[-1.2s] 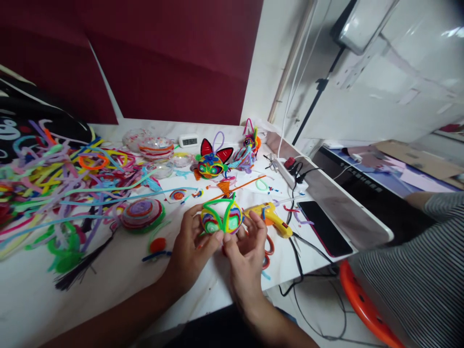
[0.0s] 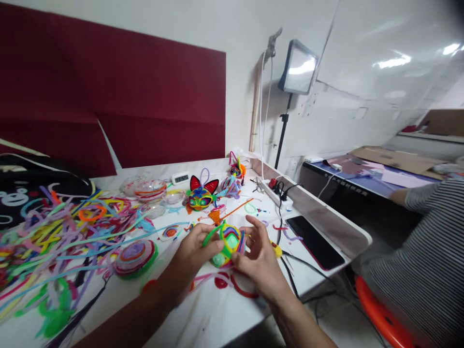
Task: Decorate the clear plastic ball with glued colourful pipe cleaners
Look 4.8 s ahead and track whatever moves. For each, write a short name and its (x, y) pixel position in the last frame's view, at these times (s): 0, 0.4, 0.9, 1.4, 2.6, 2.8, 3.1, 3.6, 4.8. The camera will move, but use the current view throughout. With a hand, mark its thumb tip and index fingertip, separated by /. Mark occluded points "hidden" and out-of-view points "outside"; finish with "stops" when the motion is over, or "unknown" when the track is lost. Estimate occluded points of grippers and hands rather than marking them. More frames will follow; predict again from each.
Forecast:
plastic ball decorated with green and rainbow pipe cleaners: (225, 245) (228, 243) (220, 238) (220, 237) (211, 229) stops
yellow hot glue gun: (276, 250) (276, 250) (276, 250) (258, 236) (294, 235) (280, 245) (277, 250) (274, 253) (269, 258)
left hand: (225, 239)/(218, 233) (232, 242)/(224, 230) (225, 234)/(219, 226) (223, 233)/(221, 227) (211, 226)/(211, 217) (212, 227)/(210, 216) (213, 228)/(210, 215) (214, 229)/(209, 217) (217, 232)/(208, 221)
right hand: (231, 255)/(246, 220) (232, 253)/(244, 219) (255, 252)/(254, 239) (270, 250)/(270, 245) (282, 255)/(287, 253) (271, 267)/(270, 259) (267, 275)/(268, 266) (266, 278)/(266, 256) (266, 280)/(260, 256)

